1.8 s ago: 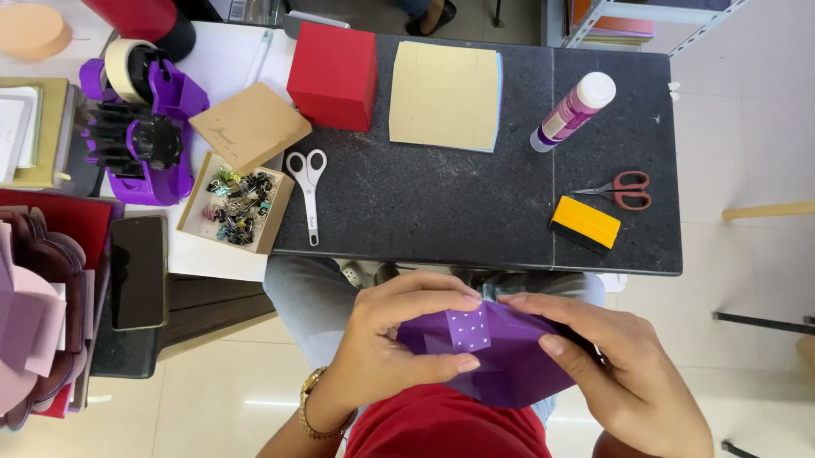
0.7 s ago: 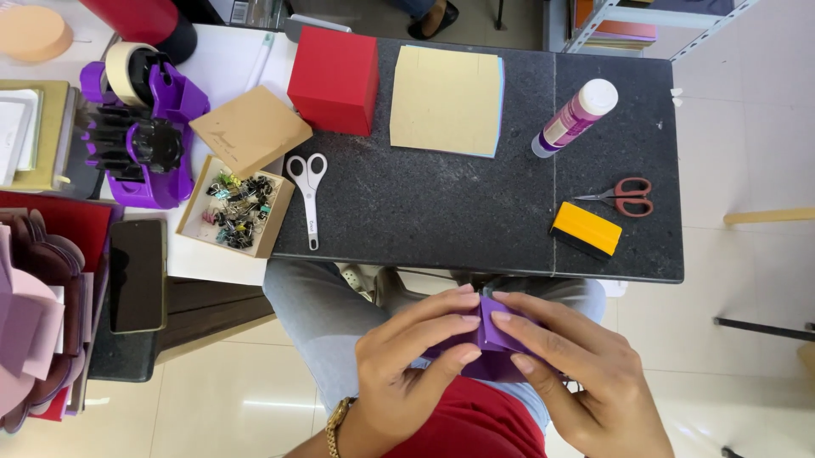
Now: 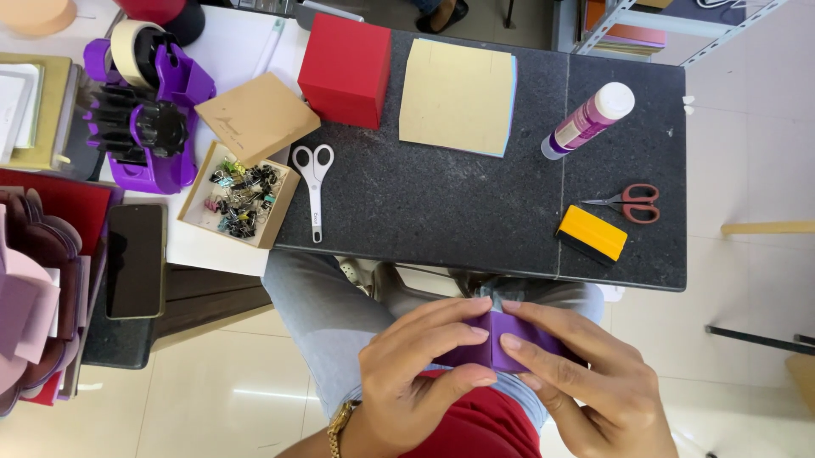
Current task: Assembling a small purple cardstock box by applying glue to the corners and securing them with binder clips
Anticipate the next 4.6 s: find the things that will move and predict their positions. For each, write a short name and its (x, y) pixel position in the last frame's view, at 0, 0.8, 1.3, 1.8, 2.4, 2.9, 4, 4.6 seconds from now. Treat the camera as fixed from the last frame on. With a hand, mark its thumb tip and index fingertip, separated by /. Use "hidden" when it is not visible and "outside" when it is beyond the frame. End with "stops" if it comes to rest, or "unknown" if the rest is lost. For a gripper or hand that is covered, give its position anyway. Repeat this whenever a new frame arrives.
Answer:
purple cardstock box: (499, 341) (512, 337) (514, 380) (512, 389) (509, 368) (525, 365) (529, 370) (548, 380)
left hand: (494, 373)/(483, 334) (512, 373)/(480, 349) (509, 384)/(556, 321) (513, 383)/(520, 372) (521, 451)/(503, 330) (533, 423)/(506, 351) (491, 380)/(524, 357) (502, 420)/(512, 414)
right hand: (525, 377)/(504, 341) (506, 358)/(512, 343) (565, 392)/(555, 386) (548, 361)/(532, 366) (526, 380)/(526, 366) (554, 404)/(534, 393) (550, 426)/(532, 402) (563, 422)/(534, 414)

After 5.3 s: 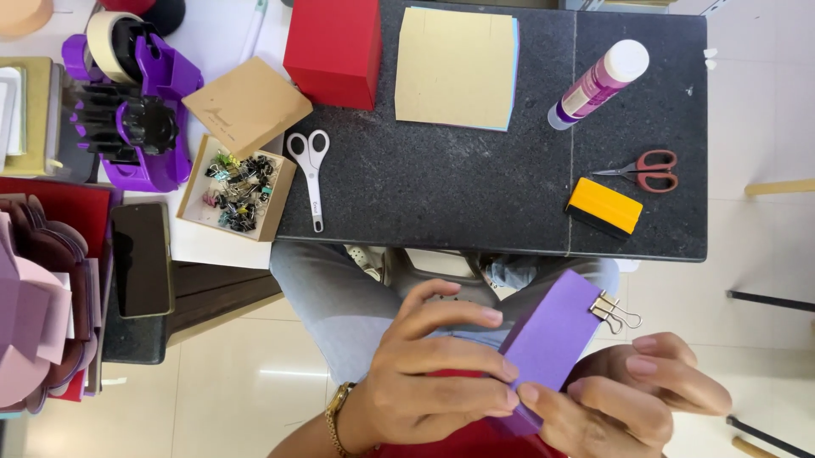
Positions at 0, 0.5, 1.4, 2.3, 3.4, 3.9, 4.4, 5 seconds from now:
purple cardstock box: (545, 350) (529, 328) (344, 310) (250, 319) (422, 259) (426, 266) (428, 319) (439, 282)
black binder clip: hidden hidden hidden (245, 189) (450, 319) (454, 319) (466, 360) (474, 320)
left hand: (494, 403)/(516, 403) (519, 387)/(501, 348) (306, 321)/(300, 313) (231, 350)/(219, 346) (441, 333)/(434, 330) (452, 339)/(439, 332) (425, 408)/(462, 273) (446, 352)/(459, 310)
right hand: (539, 377)/(534, 387) (522, 342)/(514, 350) (431, 242)/(434, 233) (261, 188)/(267, 189) (469, 324)/(481, 322) (455, 328)/(426, 307) (455, 372)/(442, 368) (488, 315)/(485, 350)

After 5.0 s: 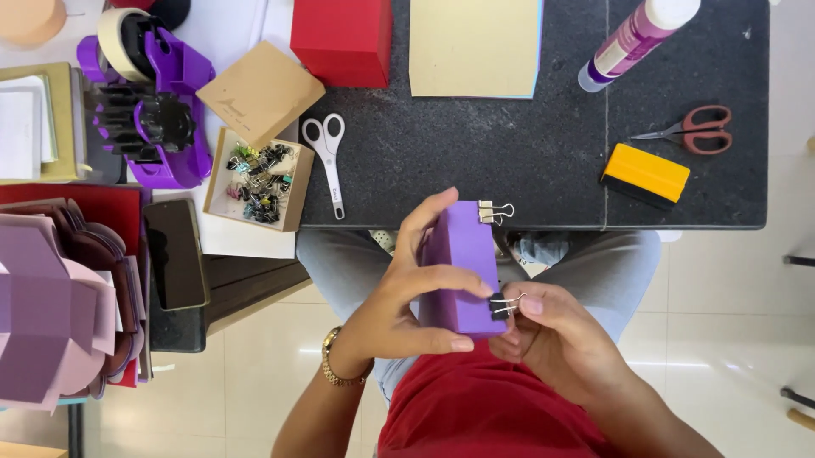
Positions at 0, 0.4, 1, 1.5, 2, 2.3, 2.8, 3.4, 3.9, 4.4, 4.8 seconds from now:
purple cardstock box: (461, 270) (454, 264) (456, 260) (489, 309) (508, 339) (512, 336) (494, 346) (503, 361) (502, 339) (488, 278) (533, 260)
black binder clip: (500, 305) (493, 307) (490, 302) (516, 312) (500, 297) (490, 289) (476, 275) (480, 275) (457, 253) (409, 268) hidden
left hand: (472, 342)/(484, 298) (466, 332)/(468, 311) (464, 331)/(451, 281) (483, 334)/(474, 290) (514, 348)/(502, 305) (520, 350)/(507, 306) (428, 270)/(498, 256) (437, 274)/(497, 265) (430, 267)/(498, 228) (419, 302)/(446, 218) (430, 254)/(357, 225)
right hand: (515, 300)/(513, 337) (510, 301)/(514, 341) (512, 294)/(514, 317) (538, 329)/(525, 294) (521, 324)/(513, 317) (532, 331)/(511, 324) (490, 316)/(579, 271) (492, 277)/(484, 269) (518, 309)/(531, 236) (553, 304)/(547, 280) (609, 269)/(609, 248)

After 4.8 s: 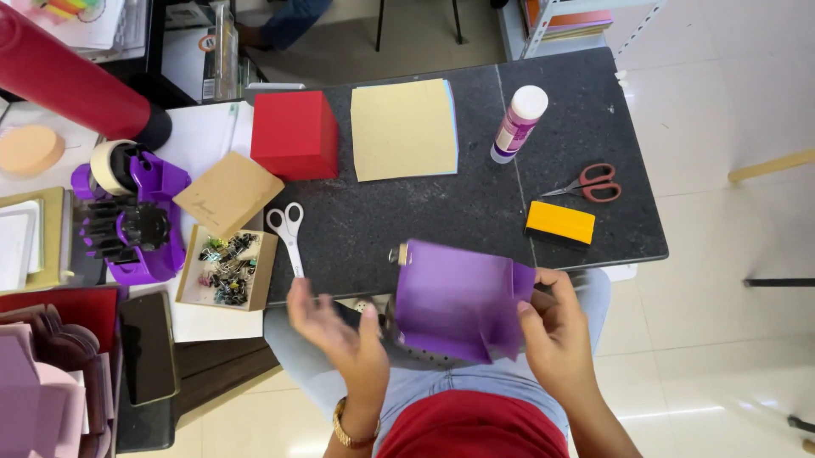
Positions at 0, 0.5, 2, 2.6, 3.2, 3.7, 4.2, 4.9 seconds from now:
purple cardstock box: (461, 303) (480, 312) (448, 298) (422, 252) (413, 292) (423, 279) (445, 278) (441, 289)
pink and purple glue bottle: (518, 125) (518, 125) (518, 125) (518, 125) (507, 120) (529, 143) (643, 300) (638, 328)
left hand: (366, 307)/(299, 289) (474, 308)/(459, 269) (429, 289)/(392, 247) (425, 288)/(433, 293) (403, 314)/(401, 315) (434, 320)/(420, 324) (471, 334)/(456, 345) (475, 347)/(457, 355)
right hand: (523, 303)/(519, 284) (510, 298)/(504, 285) (479, 331)/(481, 284) (452, 316)/(470, 262) (483, 128)/(518, 109) (510, 144)/(563, 132) (615, 322)/(631, 280) (602, 344)/(682, 300)

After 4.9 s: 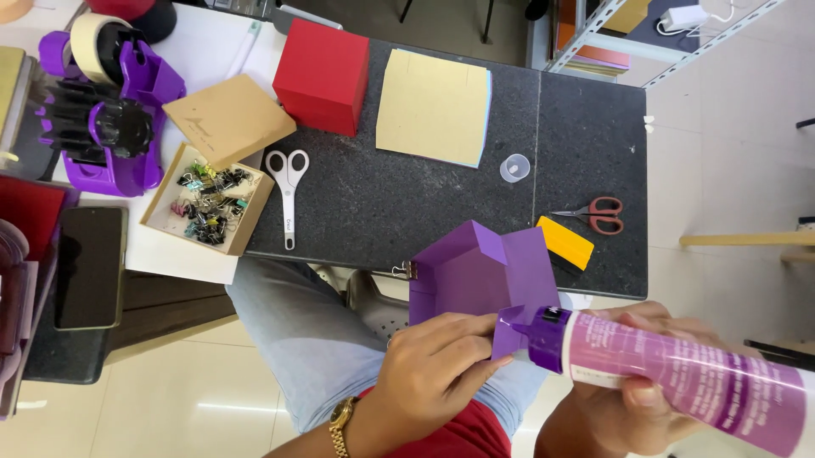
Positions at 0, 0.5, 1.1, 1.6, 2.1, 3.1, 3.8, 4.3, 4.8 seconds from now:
purple cardstock box: (481, 286) (479, 286) (474, 283) (472, 281) (473, 281) (471, 284) (463, 280) (461, 281) (453, 284)
pink and purple glue bottle: (669, 369) (665, 364) (666, 366) (661, 372) (661, 391) (661, 385) (654, 390) (650, 397) (688, 321)
left hand: (507, 354)/(485, 358) (506, 354)/(490, 357) (502, 353)/(482, 359) (499, 351)/(480, 357) (498, 350)/(479, 356) (502, 356)/(482, 359) (490, 352)/(473, 356) (488, 351)/(477, 351) (479, 345)/(468, 348)
right hand: (636, 378)/(726, 353) (636, 370)/(736, 346) (641, 370)/(707, 343) (629, 377)/(662, 344) (616, 398)/(690, 376) (626, 402)/(713, 366) (607, 399)/(659, 353) (602, 405)/(628, 357) (683, 316)/(714, 315)

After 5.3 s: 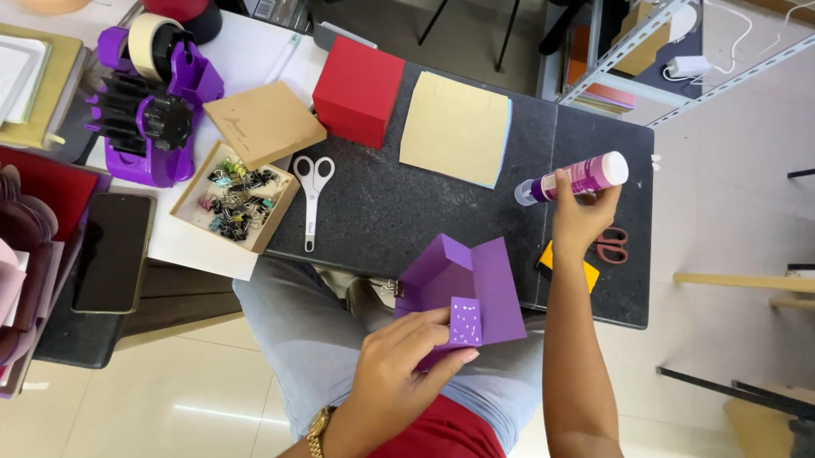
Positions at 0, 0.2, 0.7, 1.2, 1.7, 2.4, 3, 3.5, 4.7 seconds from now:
purple cardstock box: (458, 293) (466, 292) (480, 296) (510, 316) (533, 343) (517, 379) (536, 379) (538, 389) (534, 401)
pink and purple glue bottle: (576, 178) (572, 176) (561, 176) stops
black binder clip: hidden hidden hidden hidden hidden hidden (526, 337) (532, 313) hidden
left hand: (473, 350)/(461, 341) (476, 348)/(463, 337) (469, 338)/(469, 329) (476, 346)/(487, 343) (481, 353)/(496, 364) (460, 337)/(471, 340) (487, 367)/(496, 326) (522, 369)/(526, 345) (540, 398)/(550, 372)
right hand: (562, 171)/(598, 166) (558, 170)/(593, 165) (536, 176)/(577, 178) (534, 184)/(591, 170) (594, 406)/(589, 333) (604, 386)/(564, 378) (590, 443)/(542, 406) (582, 428)/(593, 422) (554, 398)/(547, 393)

